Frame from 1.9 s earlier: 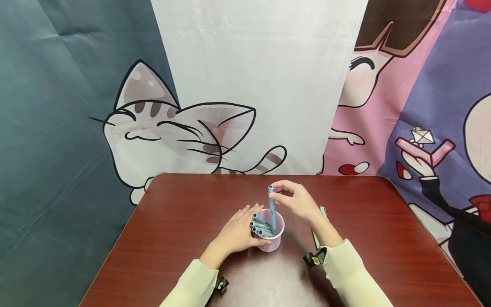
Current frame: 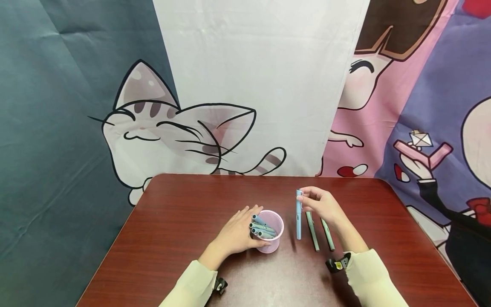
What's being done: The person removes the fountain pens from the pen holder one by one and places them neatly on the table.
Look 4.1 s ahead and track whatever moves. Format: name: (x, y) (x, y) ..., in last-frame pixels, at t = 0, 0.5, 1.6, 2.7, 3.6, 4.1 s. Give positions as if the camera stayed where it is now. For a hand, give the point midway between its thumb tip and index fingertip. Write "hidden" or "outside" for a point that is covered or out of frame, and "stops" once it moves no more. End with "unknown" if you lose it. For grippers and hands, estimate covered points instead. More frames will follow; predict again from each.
blue fountain pen: (299, 215) (299, 220) (300, 229) (299, 232) (300, 233) (304, 239)
right hand: (298, 196) (298, 202) (296, 211) (293, 215) (292, 215) (298, 214)

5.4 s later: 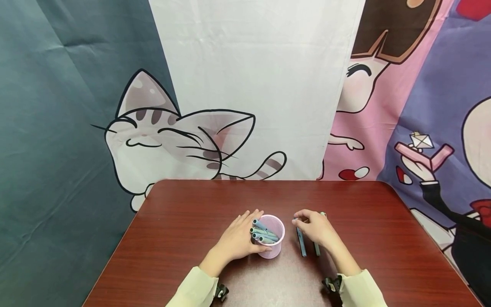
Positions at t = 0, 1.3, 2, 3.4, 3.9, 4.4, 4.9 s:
blue fountain pen: (262, 227) (262, 227) (262, 227) (261, 224) (260, 221) (264, 216) (270, 214)
right hand: (294, 221) (266, 220) (257, 223) (255, 224) (258, 219) (267, 207) (275, 203)

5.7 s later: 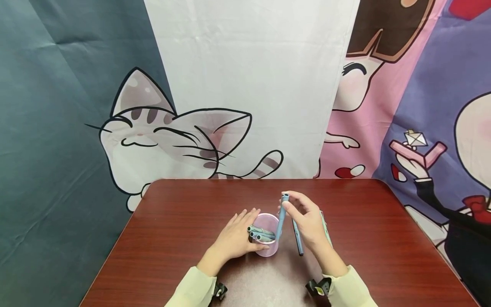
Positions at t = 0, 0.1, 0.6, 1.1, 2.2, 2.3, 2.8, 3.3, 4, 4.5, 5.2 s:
blue fountain pen: (282, 218) (284, 218) (295, 223) (303, 225) (326, 227) (327, 227) (337, 228) (340, 229) stops
right hand: (284, 200) (286, 200) (295, 203) (304, 204) (327, 206) (328, 206) (336, 207) (338, 207) (336, 213) stops

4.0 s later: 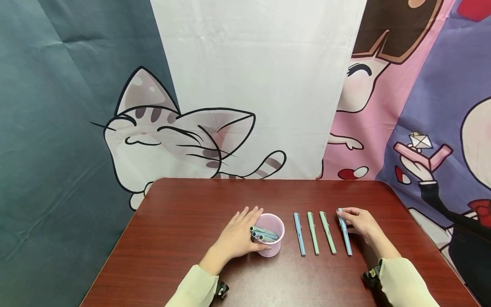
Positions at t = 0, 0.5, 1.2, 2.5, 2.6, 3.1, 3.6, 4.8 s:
right hand: (339, 214) (339, 213) (339, 215) (333, 216) (330, 215) (317, 217) (299, 227) (276, 235)

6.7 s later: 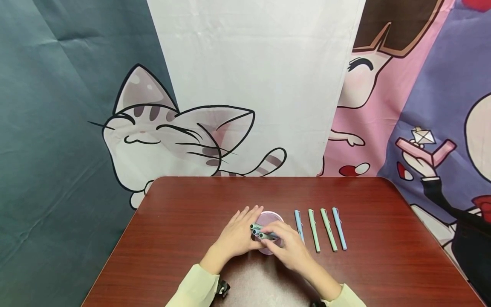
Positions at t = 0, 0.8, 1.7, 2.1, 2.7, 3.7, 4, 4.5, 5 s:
green fountain pen: (267, 236) (271, 233) (279, 224) (284, 224) (292, 230) (311, 239) (318, 240) (332, 242) (345, 242)
right hand: (261, 239) (265, 234) (279, 220) (286, 217) (293, 217) (308, 216) (317, 216) (330, 218) (343, 218)

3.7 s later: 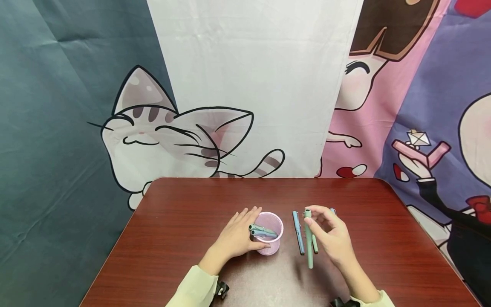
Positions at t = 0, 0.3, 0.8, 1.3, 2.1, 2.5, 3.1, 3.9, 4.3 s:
green fountain pen: (309, 239) (316, 240) (330, 242) (342, 242) (353, 234) stops
right hand: (306, 216) (315, 216) (328, 218) (341, 218) (350, 212) (350, 209) (346, 210) stops

